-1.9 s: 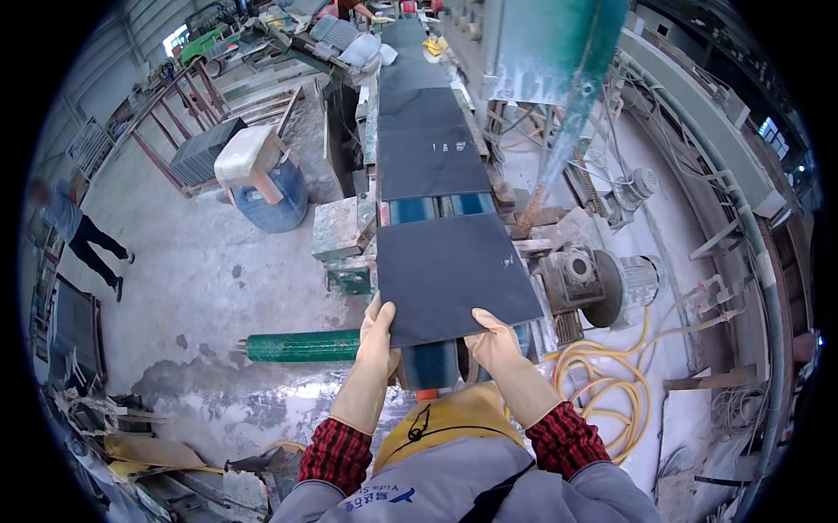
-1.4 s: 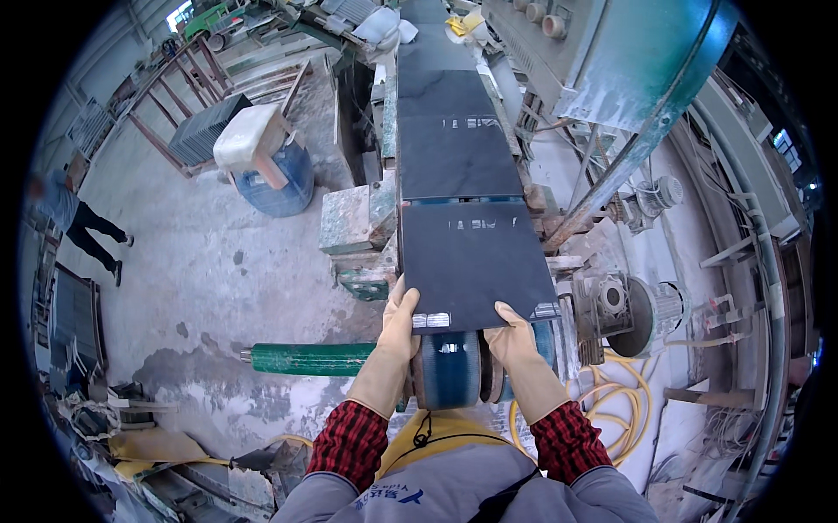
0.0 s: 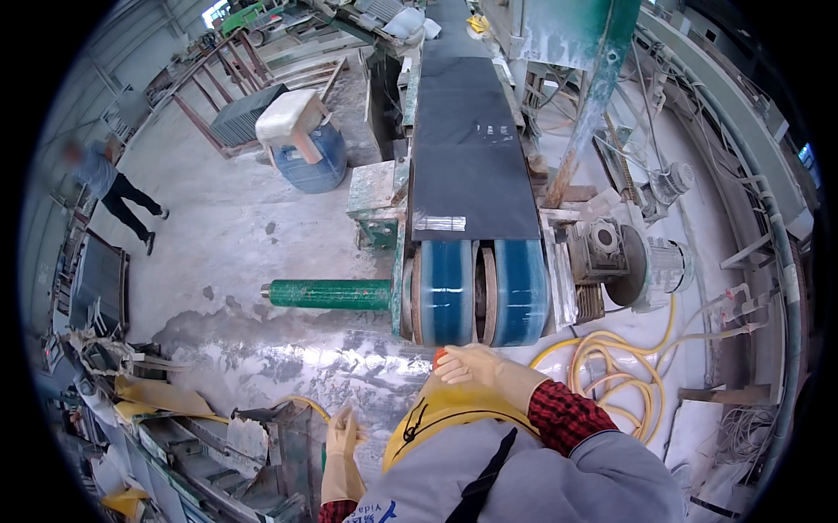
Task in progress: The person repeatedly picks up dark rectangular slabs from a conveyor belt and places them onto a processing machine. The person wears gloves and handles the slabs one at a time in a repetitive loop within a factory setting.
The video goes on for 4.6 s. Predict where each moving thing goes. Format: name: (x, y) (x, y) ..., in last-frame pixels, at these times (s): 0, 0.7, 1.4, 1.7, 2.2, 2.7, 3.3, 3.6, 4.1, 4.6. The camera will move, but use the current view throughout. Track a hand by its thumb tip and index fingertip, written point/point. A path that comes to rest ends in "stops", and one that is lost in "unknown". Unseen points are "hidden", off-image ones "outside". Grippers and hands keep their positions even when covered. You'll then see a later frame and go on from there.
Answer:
left hand: (352, 414)/(351, 407) (305, 491)/(297, 485) outside outside outside outside (236, 520)/outside (238, 522)/outside (242, 520)/(230, 521) (252, 522)/(245, 516)
right hand: (451, 343)/(443, 362) (479, 396)/(481, 393) (415, 419)/(418, 420) (403, 425)/(408, 426) (395, 415)/(402, 417) (398, 419)/(403, 415) (395, 426)/(400, 424) stops

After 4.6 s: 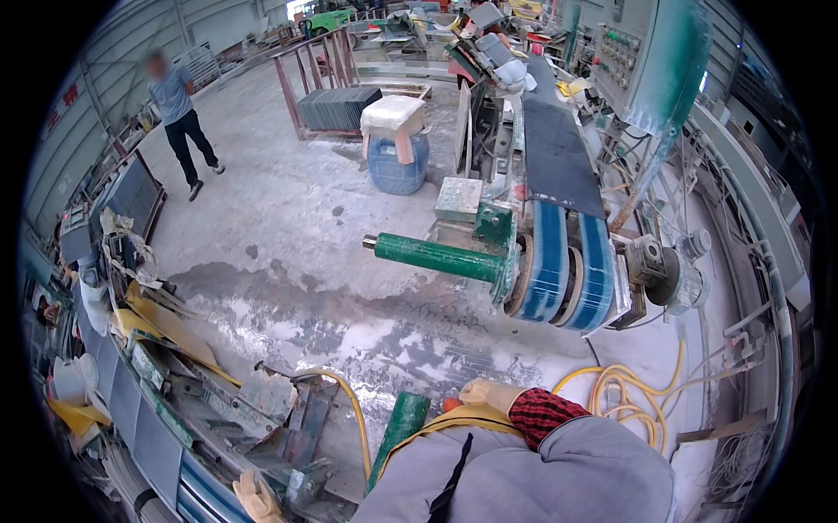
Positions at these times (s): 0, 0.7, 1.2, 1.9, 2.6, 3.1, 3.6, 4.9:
dark rectangular slab: (158, 455) (158, 455) (158, 455) (158, 455) (158, 455) (158, 455) (158, 455) (153, 500)
left hand: (257, 482)/(251, 472) (260, 479)/(256, 472) (260, 479)/(256, 471) (259, 480)/(256, 473) (260, 478)/(257, 471) (264, 474)/(263, 471) (265, 474)/(263, 470) (210, 510)/(212, 497)
right hand: (461, 398)/(459, 398) (461, 401)/(461, 403) (462, 400)/(463, 404) (460, 399)/(464, 405) (460, 400)/(461, 402) (467, 395)/(472, 401) (456, 365)/(460, 372) (457, 374)/(459, 377)

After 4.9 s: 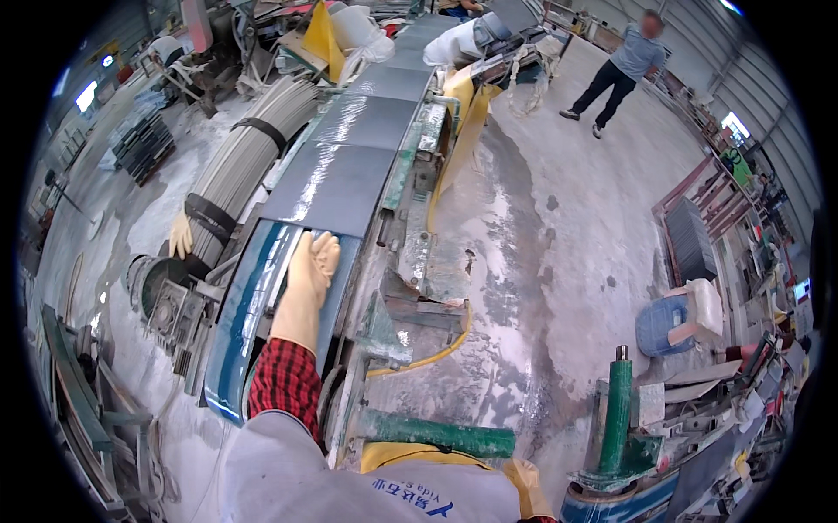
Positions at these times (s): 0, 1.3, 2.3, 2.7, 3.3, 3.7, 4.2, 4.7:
dark rectangular slab: (327, 187) (309, 199) outside outside (672, 503) (672, 501) (672, 498) (679, 497)
left hand: (308, 235)/(325, 236) (301, 244)/(299, 230) (634, 518)/(635, 509) (654, 497)/(653, 487) (669, 478)/(669, 472) (667, 475)/(670, 468) (665, 470)/(670, 462) (623, 441)/(622, 430)
right hand: (513, 459)/(507, 459) (522, 458)/(515, 457) outside outside (642, 515)/(643, 512) (642, 513)/(643, 510) (649, 510)/(646, 505) outside

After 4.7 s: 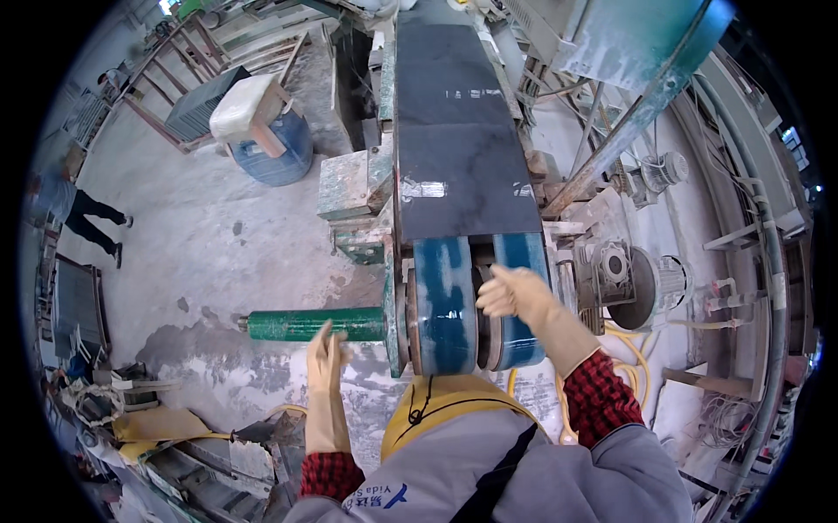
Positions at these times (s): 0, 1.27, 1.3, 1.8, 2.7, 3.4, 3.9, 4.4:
left hand: (334, 337)/(327, 325) outside/(308, 515) outside/(303, 519) outside outside outside stops
right hand: (493, 268)/(484, 292) (434, 409)/(440, 406) (428, 410)/(433, 408) (413, 427)/(415, 428) (382, 430)/(389, 431) (394, 420)/(398, 420) (390, 433)/(395, 432) (387, 433)/(393, 432)

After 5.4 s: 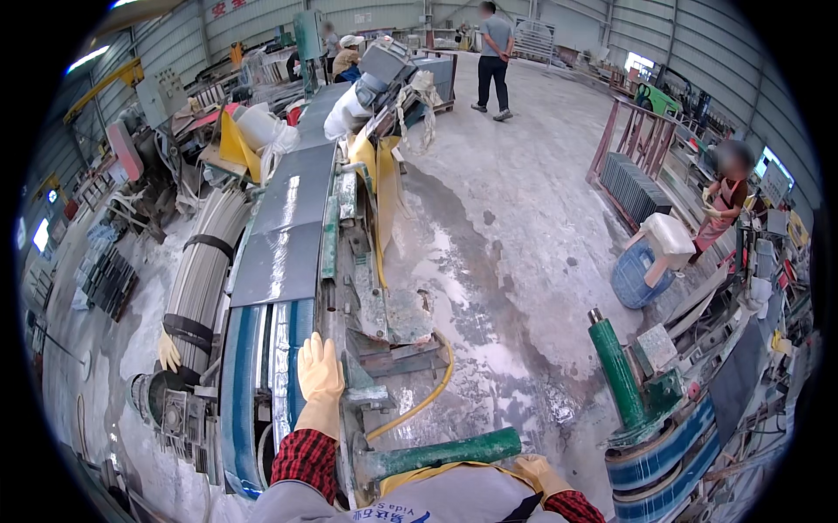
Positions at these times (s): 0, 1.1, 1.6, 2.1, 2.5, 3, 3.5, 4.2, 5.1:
dark rectangular slab: (278, 264) (278, 264) (278, 264) (278, 264) (278, 264) (278, 264) (278, 285) hidden (678, 478)
right hand: (516, 458)/(511, 463) (511, 461)/(509, 465) (511, 459)/(508, 464) (512, 461)/(507, 467) (514, 461)/(509, 467) (516, 467)/(512, 474) (521, 471)/(520, 472) (523, 463)/(522, 462) (663, 494)/(660, 480)

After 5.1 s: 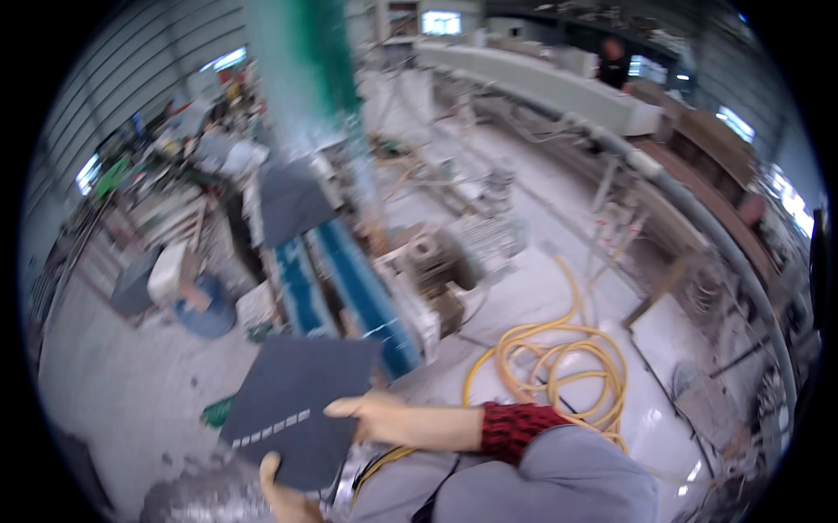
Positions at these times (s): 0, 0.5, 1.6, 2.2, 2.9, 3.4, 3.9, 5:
dark rectangular slab: (301, 405) (334, 326) (315, 269) (306, 245) stops
left hand: (265, 456)/(284, 440) (288, 364)/(307, 361) (283, 310)/(296, 315) (284, 287)/(292, 288) (269, 289)/(273, 293) (271, 433)/(272, 433) (303, 488)/(300, 485) outside
right hand: (331, 407)/(320, 404) (349, 345)/(346, 342) (338, 292)/(338, 290) (332, 267)/(332, 266) (335, 252)/(337, 271) (334, 316)/(330, 332) (340, 376)/(339, 387) (342, 455)/(347, 465)

